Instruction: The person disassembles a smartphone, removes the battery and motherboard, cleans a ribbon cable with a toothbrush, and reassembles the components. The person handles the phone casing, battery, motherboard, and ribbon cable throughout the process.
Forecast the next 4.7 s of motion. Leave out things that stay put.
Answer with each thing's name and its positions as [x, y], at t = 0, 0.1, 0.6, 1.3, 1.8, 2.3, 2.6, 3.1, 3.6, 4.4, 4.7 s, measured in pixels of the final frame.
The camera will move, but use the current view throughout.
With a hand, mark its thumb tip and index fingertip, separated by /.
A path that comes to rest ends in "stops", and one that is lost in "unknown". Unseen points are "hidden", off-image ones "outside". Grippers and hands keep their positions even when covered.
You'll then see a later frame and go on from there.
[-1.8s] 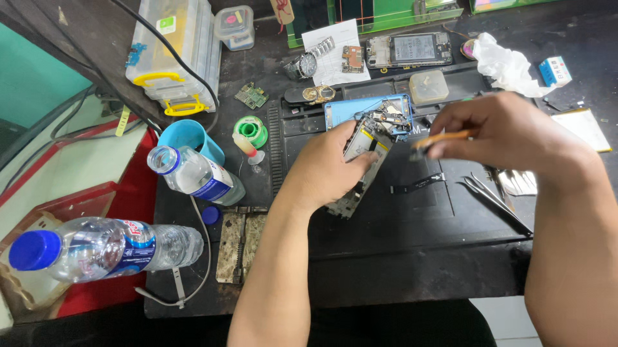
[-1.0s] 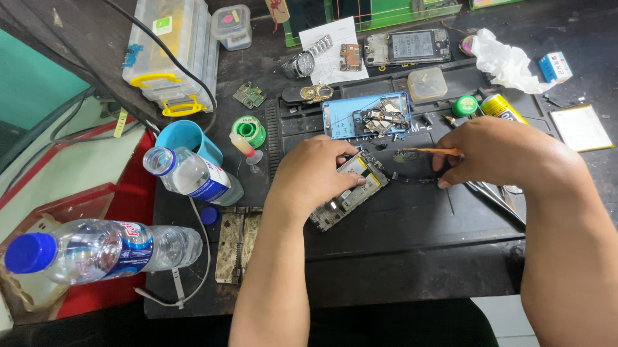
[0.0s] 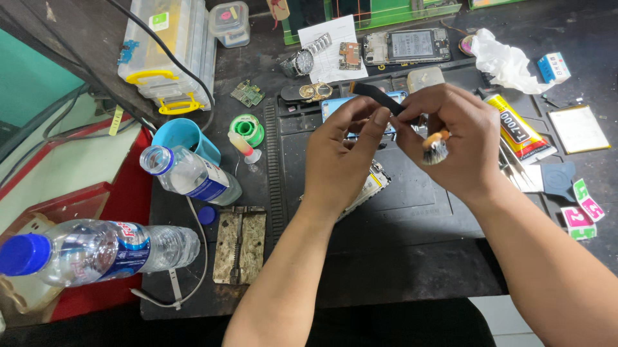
orange toothbrush: [436, 141] [434, 147] [443, 90] [425, 102] [452, 87] [439, 91] [435, 87] [426, 98] [435, 105] [447, 104] [444, 107]
black ribbon cable: [381, 98] [374, 108] [359, 138] [370, 159] [366, 156] [368, 154] [367, 158] [368, 155] [350, 108] [370, 126] [375, 132]
left hand: [384, 115]/[383, 112] [369, 108]/[376, 124] [354, 107]/[364, 92] [376, 124]/[393, 132] [371, 120]/[386, 115] [369, 119]/[383, 109] [370, 116]/[383, 107] [370, 117]/[387, 118] [330, 95]/[327, 85] [391, 123]/[385, 106] [394, 125]/[395, 111]
right hand: [396, 120]/[406, 119] [391, 131]/[394, 131] [462, 84]/[438, 95] [413, 95]/[424, 106] [431, 81]/[446, 90] [433, 83]/[433, 91] [431, 81]/[435, 88] [427, 91]/[419, 93] [396, 118]/[399, 117] [404, 108]/[409, 115] [400, 124]/[406, 113]

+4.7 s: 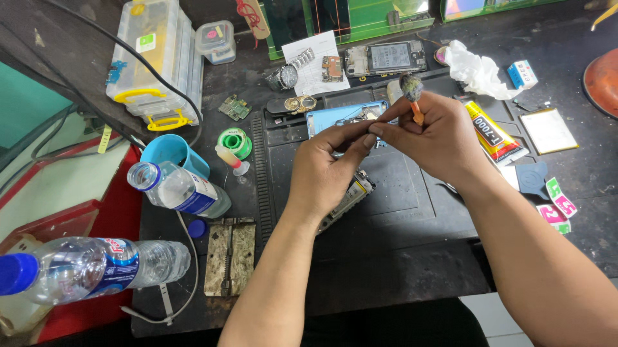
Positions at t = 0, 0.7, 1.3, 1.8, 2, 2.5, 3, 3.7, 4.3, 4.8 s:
orange toothbrush: [417, 116] [381, 108] [385, 110] [389, 106] [369, 124] [367, 122] [359, 125] [374, 113] stops
black ribbon cable: [353, 141] [320, 105] [334, 109] [328, 110] [334, 121] [335, 119] [329, 114] [329, 109] stops
left hand: [372, 134]/[373, 120] [322, 115]/[324, 109] [331, 117]/[334, 109] [326, 117]/[332, 110] [339, 122]/[340, 118] [337, 122]/[339, 115] [332, 118]/[334, 111] stops
right hand: [378, 132]/[383, 121] [389, 106]/[381, 105] [395, 103]/[396, 112] [406, 101]/[398, 111] [380, 116]/[376, 123] [381, 116]/[383, 124] [375, 116]/[373, 127] [392, 108]/[381, 117] [394, 104]/[384, 116] [393, 103]/[383, 113]

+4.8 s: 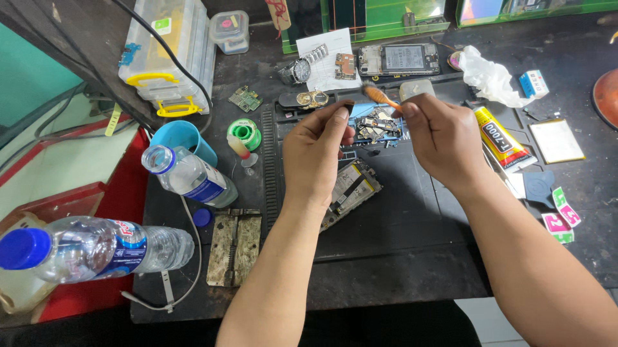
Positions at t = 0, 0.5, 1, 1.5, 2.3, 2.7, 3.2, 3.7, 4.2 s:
orange toothbrush: [399, 108] [401, 104] [396, 107] [461, 107] [466, 104] stops
black ribbon cable: [348, 104] [349, 105] [351, 106] [346, 102] [368, 130] [373, 131] [370, 132] [371, 134] [412, 95]
left hand: [346, 114]/[347, 105] [346, 114]/[347, 106] [348, 112]/[352, 104] [344, 108]/[351, 103] [378, 130]/[366, 92] [380, 130]/[367, 90] [379, 129]/[367, 89] [383, 131]/[368, 89] [350, 111]/[348, 82]
right hand: [410, 102]/[399, 112] [412, 100]/[407, 110] [404, 106]/[400, 109] [453, 116]/[467, 115] [392, 113]/[378, 119] [409, 102]/[393, 121] [390, 120]/[382, 123] [389, 120]/[388, 124] [437, 81]/[432, 92]

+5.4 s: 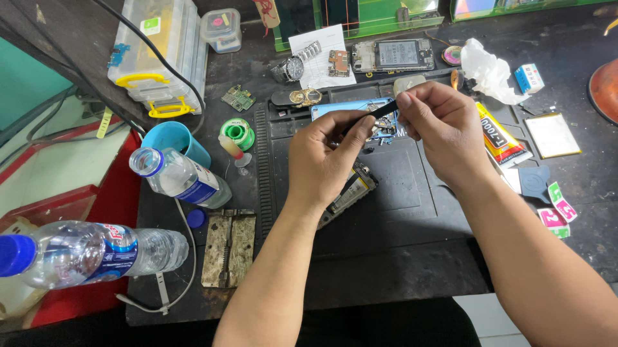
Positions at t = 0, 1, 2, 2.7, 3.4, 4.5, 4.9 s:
opened smartphone frame with battery: [349, 194] [349, 194] [349, 194] [349, 194] [351, 184] [320, 139] [320, 136]
black ribbon cable: [382, 111] [370, 127] [378, 114] [405, 94] [413, 74] [397, 80] [390, 85]
left hand: [371, 119]/[371, 115] [369, 122]/[380, 117] [364, 120]/[364, 111] [327, 112]/[336, 108] [360, 209]/[329, 170] [341, 103]/[328, 98] [318, 102]/[324, 95]
right hand: [402, 96]/[400, 105] [380, 122]/[385, 129] [400, 101]/[397, 108] [409, 89]/[413, 97] [416, 91]/[431, 86] [432, 105]/[411, 78] [408, 102]/[405, 87]

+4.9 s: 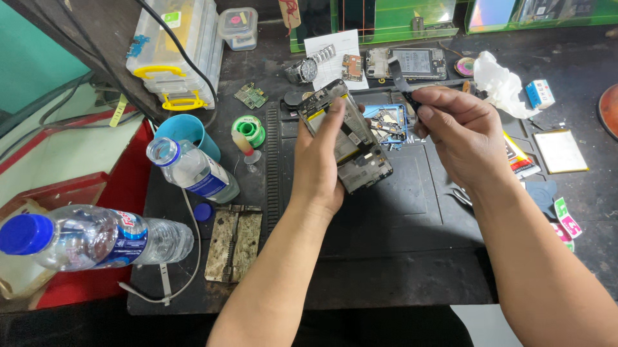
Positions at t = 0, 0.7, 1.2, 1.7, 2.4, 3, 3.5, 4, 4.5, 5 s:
opened smartphone frame with battery: [346, 137] [355, 135] [355, 136] [359, 139] [358, 135] [366, 136] [378, 134] [384, 140] [385, 132] [391, 131]
black ribbon cable: [407, 93] [404, 99] [396, 132] [382, 110] [352, 151] [362, 150] [371, 155] [375, 153] [371, 152] [374, 147]
left hand: [336, 104]/[341, 98] [277, 110]/[348, 94] [282, 114]/[348, 90] [291, 116]/[351, 101] [316, 118]/[350, 103] [356, 127]/[357, 98] [371, 132]/[362, 98] [382, 133]/[385, 95] [375, 132]/[379, 91] [366, 126]/[379, 93]
right hand: [424, 111]/[421, 95] [409, 128]/[420, 107] [416, 133]/[422, 137] [391, 126]/[402, 121] [363, 154]/[365, 148] [375, 142]/[403, 102] [382, 150]/[378, 117] [375, 152]/[371, 130] [380, 145]/[383, 121] [380, 144]/[393, 123]

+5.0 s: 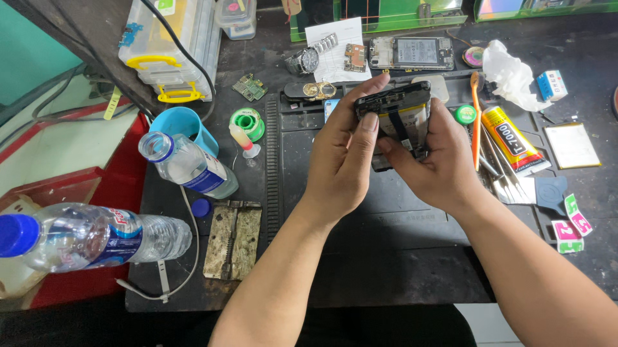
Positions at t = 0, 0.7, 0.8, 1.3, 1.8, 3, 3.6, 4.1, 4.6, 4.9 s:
opened smartphone frame with battery: [397, 124] [398, 124] [398, 125] [392, 127] [389, 127] [368, 115] [414, 134] [424, 140] [425, 140] [428, 134]
black ribbon cable: [378, 141] [380, 140] [381, 141] [376, 141] [375, 141] [360, 115] [420, 129] [424, 136] stops
left hand: [370, 118]/[384, 83] [375, 120]/[385, 82] [374, 119]/[386, 84] [367, 118]/[384, 96] [366, 113]/[382, 92] [328, 95]/[338, 79] [385, 142]/[375, 119] [400, 155]/[386, 140] [402, 163]/[393, 143] [405, 161]/[395, 141]
right hand: [384, 137]/[398, 115] [387, 138]/[399, 120] [387, 137]/[400, 120] [380, 145]/[399, 124] [371, 152]/[395, 125] [371, 151]/[374, 102] [424, 166]/[413, 116] [437, 168]/[419, 135] [438, 172]/[426, 137] [440, 175]/[429, 132]

